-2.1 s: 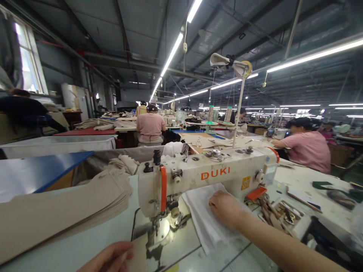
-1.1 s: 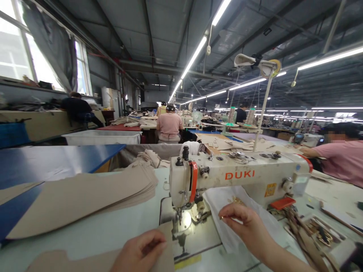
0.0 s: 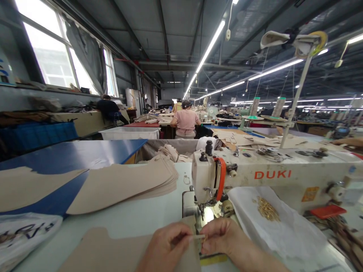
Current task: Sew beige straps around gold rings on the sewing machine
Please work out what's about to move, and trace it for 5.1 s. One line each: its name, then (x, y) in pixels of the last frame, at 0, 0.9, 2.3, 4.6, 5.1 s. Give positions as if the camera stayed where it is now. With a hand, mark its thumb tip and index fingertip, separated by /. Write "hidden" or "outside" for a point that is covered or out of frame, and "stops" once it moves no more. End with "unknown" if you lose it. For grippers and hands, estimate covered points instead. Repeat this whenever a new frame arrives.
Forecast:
short beige strap: (197, 237) (197, 241) (192, 247) (194, 242) (195, 242)
small gold ring: (204, 238) (202, 241) (196, 246) (197, 240) (198, 241)
left hand: (190, 238)/(192, 244) (196, 242)/(191, 245) (201, 246)/(191, 246) (191, 243)/(193, 249) unknown
right hand: (202, 252)/(200, 239) (204, 240)/(199, 239) (197, 246)/(198, 244) (197, 243)/(199, 244) (196, 243)/(195, 248)

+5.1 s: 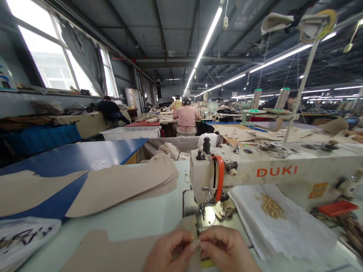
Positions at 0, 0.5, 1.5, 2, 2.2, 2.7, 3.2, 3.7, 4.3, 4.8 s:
beige fabric panel: (128, 255) (128, 255) (132, 270) outside outside (136, 268) (138, 266) (138, 264) (134, 269) (146, 246)
short beige strap: (196, 243) (196, 242) (197, 235) (198, 235) (198, 236) (198, 239) (200, 237) (201, 237) (198, 236) (202, 220)
small gold ring: (199, 242) (199, 240) (200, 235) (202, 233) hidden hidden hidden hidden hidden hidden
right hand: (197, 244)/(196, 249) (202, 243)/(201, 255) (201, 240)/(202, 245) (210, 242)/(208, 249) outside outside outside outside (204, 265)/(201, 260) (206, 246)/(206, 241)

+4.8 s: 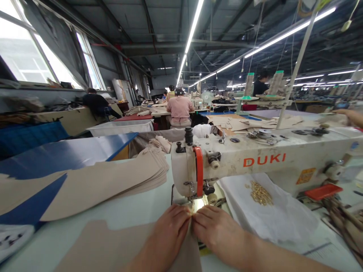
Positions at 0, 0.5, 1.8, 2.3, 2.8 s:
beige fabric panel: (128, 246) (133, 236) (130, 242) (130, 244) (131, 238)
short beige strap: (191, 213) (192, 206) (191, 208) stops
left hand: (188, 220)/(194, 222) (191, 207)/(195, 214) (188, 212)/(193, 215) (188, 221)/(195, 220) (185, 219)/(195, 218)
right hand: (195, 237)/(194, 233) (197, 228)/(194, 224) (193, 238)/(193, 232) (193, 238)/(193, 233) (192, 234)/(193, 229)

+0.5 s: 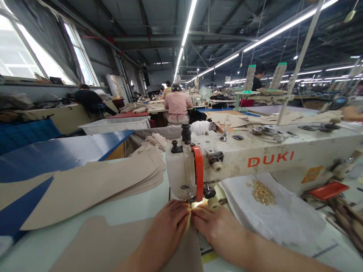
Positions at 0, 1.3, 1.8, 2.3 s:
beige fabric panel: (126, 244) (123, 250) (122, 253) (124, 247)
left hand: (189, 210)/(194, 217) (186, 215)/(191, 217) (186, 224)/(194, 223) (183, 222)/(194, 220)
right hand: (196, 231)/(193, 227) (192, 243)/(192, 236) (192, 242)/(191, 237) (191, 238)/(192, 233)

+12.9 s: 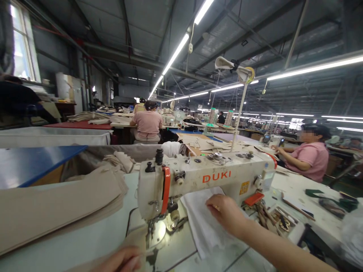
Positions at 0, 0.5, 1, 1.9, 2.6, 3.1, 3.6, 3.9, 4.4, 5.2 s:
short beige strap: hidden hidden outside (149, 265) outside outside outside (141, 271) (143, 269) outside
small gold ring: hidden hidden (200, 228) (157, 263) outside outside outside outside (145, 267) (144, 270)
right hand: (210, 210)/(207, 213) (211, 204)/(208, 205) (203, 227)/(202, 232) (157, 266)/(160, 263) outside outside outside outside outside outside

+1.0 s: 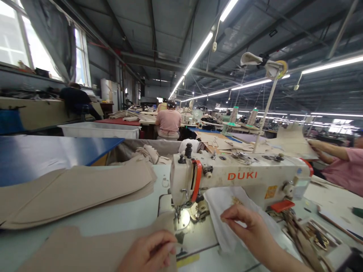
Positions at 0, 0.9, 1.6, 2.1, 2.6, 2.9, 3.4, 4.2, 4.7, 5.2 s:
beige fabric panel: (96, 252) (96, 252) (96, 252) (96, 252) (96, 252) (96, 252) (96, 252) (96, 252) (96, 252) outside
short beige strap: (172, 249) (179, 239) (171, 251) (168, 248) (171, 249) (172, 243) (173, 242) (171, 245) (170, 245) (161, 242)
small gold ring: (222, 220) (186, 239) (174, 250) (173, 245) (168, 253) (169, 247) (175, 241) (174, 243) (173, 244) (166, 240)
left hand: (174, 244)/(177, 253) (174, 240)/(175, 246) (173, 245)/(169, 247) (176, 246)/(170, 246) (163, 257)/(163, 253) (166, 253)/(164, 249) (171, 247)/(165, 244) (170, 245)/(170, 253) (169, 248)/(169, 256) (155, 251)/(162, 234)
right hand: (226, 220)/(225, 224) (186, 242)/(188, 240) (177, 246)/(175, 249) (172, 244)/(174, 246) (172, 264)/(172, 256) (178, 249)/(177, 252) (177, 247)/(178, 248) (172, 245)/(175, 251) (179, 247)/(173, 256) (177, 244)/(176, 245)

